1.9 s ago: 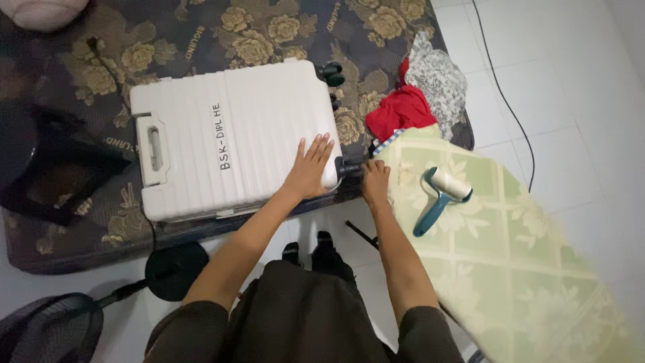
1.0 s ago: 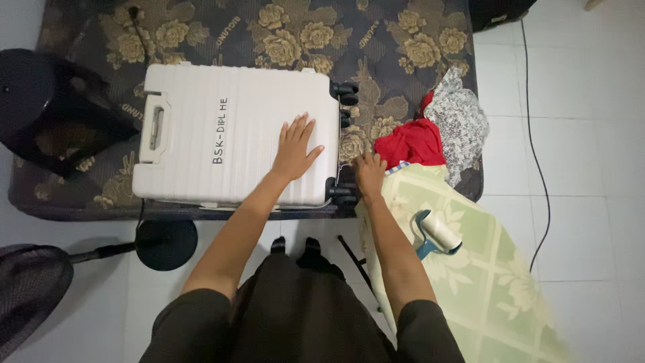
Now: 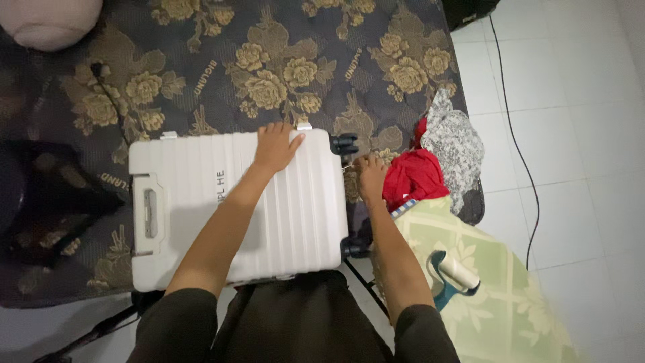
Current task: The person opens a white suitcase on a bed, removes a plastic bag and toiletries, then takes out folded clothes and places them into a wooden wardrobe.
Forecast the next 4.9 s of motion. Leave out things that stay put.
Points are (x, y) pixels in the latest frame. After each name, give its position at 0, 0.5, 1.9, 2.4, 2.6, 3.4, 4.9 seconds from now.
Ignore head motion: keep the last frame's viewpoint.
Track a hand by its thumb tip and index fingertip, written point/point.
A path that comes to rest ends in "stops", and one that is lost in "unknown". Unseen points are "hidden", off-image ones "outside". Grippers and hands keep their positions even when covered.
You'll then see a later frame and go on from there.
left hand: (302, 137)/(290, 130) (301, 125)/(286, 126) (294, 123)/(285, 124) (295, 128)/(284, 122) (293, 136)/(282, 123) (287, 184)/(276, 165) (251, 282)/(249, 266)
right hand: (358, 168)/(358, 161) (351, 149)/(344, 138) (327, 125)/(327, 134) (337, 121)/(341, 119) (350, 112)/(349, 109) (333, 177)/(335, 164) (275, 281)/(272, 272)

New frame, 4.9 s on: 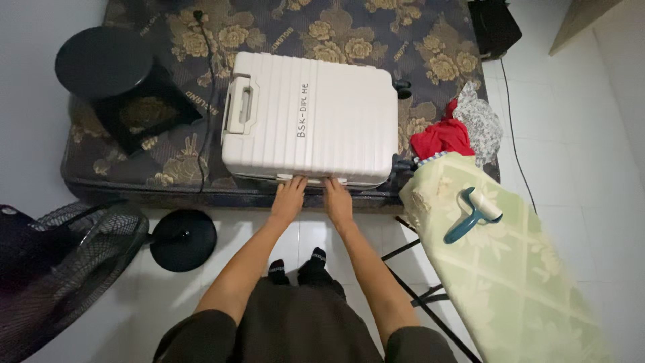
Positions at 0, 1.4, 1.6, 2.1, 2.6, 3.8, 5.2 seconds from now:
white hard-shell suitcase: (310, 121) (308, 113) (311, 109) (315, 104) (319, 97) (316, 83) (318, 61)
left hand: (302, 195)/(304, 178) (292, 141)/(298, 128) (296, 127)/(303, 113) (321, 120)/(314, 110) (356, 96)/(349, 96) (360, 66)/(352, 69) (376, 60)/(365, 41)
right hand: (327, 191)/(325, 182) (325, 159)/(331, 135) (355, 146)/(367, 123) (384, 112)/(389, 82) (383, 91)/(393, 54) (386, 84)/(400, 73) (398, 40)/(409, 32)

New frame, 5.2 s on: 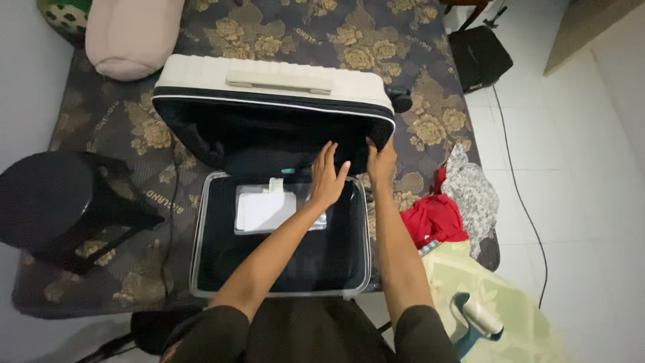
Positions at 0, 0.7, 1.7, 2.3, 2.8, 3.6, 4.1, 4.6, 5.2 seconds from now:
clear plastic bag with papers: (278, 209) (278, 209) (278, 209) (278, 209) (278, 209) (278, 209) (281, 206) (282, 201) (284, 183)
left hand: (347, 164)/(334, 143) (336, 140)/(321, 121) (323, 117)/(308, 102) (314, 119)/(300, 105) (312, 135)/(298, 121) (287, 214)/(273, 189) (281, 207)/(282, 197) (265, 184)/(261, 180) (278, 181)/(273, 173)
right hand: (371, 140)/(383, 129) (366, 114)/(377, 102) (357, 108)/(366, 105) (351, 109)/(364, 106) (345, 129)/(361, 114) (298, 223)/(293, 199) (289, 233)/(285, 205) (300, 216)/(291, 206) (301, 172)/(300, 171)

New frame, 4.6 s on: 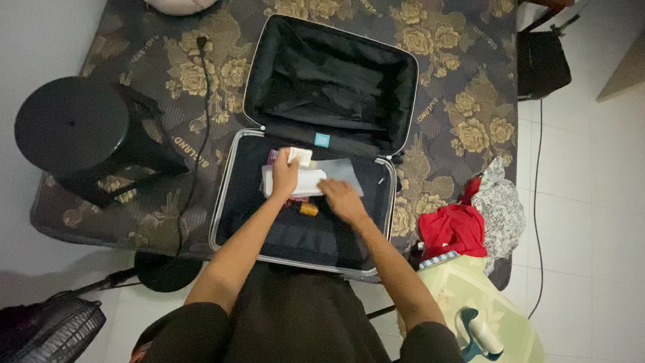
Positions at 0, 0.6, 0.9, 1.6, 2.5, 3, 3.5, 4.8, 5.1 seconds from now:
clear plastic bag with papers: (310, 178) (317, 161) (320, 163) (338, 136) (361, 105) (343, 105) (340, 96) stops
left hand: (298, 158)/(294, 153) (313, 158)/(310, 149) (304, 165)/(299, 163) (331, 138)/(314, 109) (332, 126)/(323, 106) (316, 108)/(296, 97) (317, 123)/(303, 108) (296, 217)/(293, 194) (263, 215)/(255, 203)
right hand: (326, 197)/(320, 186) (338, 154)/(337, 152) (343, 163)/(341, 163) (340, 145)/(347, 141) (363, 109)/(370, 102) (343, 104)/(344, 109) (331, 107)/(327, 112) (313, 220)/(317, 204) (288, 228)/(289, 218)

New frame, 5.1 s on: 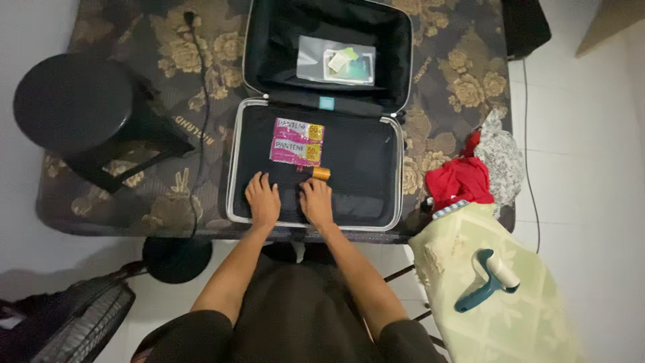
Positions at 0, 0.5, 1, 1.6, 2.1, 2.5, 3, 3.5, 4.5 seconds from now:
small brown bottle with red cap and orange label: (314, 172) (314, 172) (314, 172) (314, 172) (314, 172) (314, 172) (314, 172) (314, 172) (307, 185)
left hand: (275, 184)/(265, 173) (258, 188)/(252, 184) (264, 183)/(252, 184) (265, 184)/(263, 182) (295, 185)/(293, 183) (299, 190)/(300, 182) (294, 194)/(297, 177) (298, 192)/(294, 174) (295, 193)/(295, 181)
right hand: (301, 194)/(301, 184) (279, 199)/(279, 192) (293, 205)/(292, 198) (296, 203)/(297, 195) (299, 186)/(300, 179) (304, 185)/(306, 184) (335, 189)/(340, 185) (309, 197)/(320, 182) (317, 190)/(324, 187)

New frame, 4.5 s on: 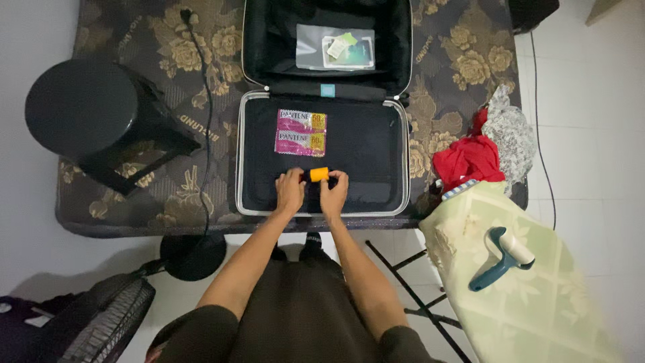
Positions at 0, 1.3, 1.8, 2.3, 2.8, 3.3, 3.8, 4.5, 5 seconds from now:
small brown bottle with red cap and orange label: (314, 174) (198, 138) (94, 112) (84, 107) stops
pink Pantene sachet strip: (301, 133) (301, 133) (301, 133) (301, 133) (301, 133) (301, 133) (301, 133) (309, 160) (290, 178)
left hand: (303, 183)/(302, 172) (191, 147)/(174, 140) (109, 139)/(94, 136) (111, 144)/(104, 140) (273, 170)/(272, 156) (293, 186)/(306, 172) (290, 179)/(298, 163) (290, 179)/(299, 164) (271, 164)/(267, 163)
right hand: (325, 179)/(331, 175) (199, 148)/(199, 128) (96, 124)/(95, 102) (109, 120)/(109, 92) (279, 137)/(281, 132) (310, 182)/(314, 178) (309, 170)/(310, 158) (318, 173)/(321, 174) (292, 190)/(297, 179)

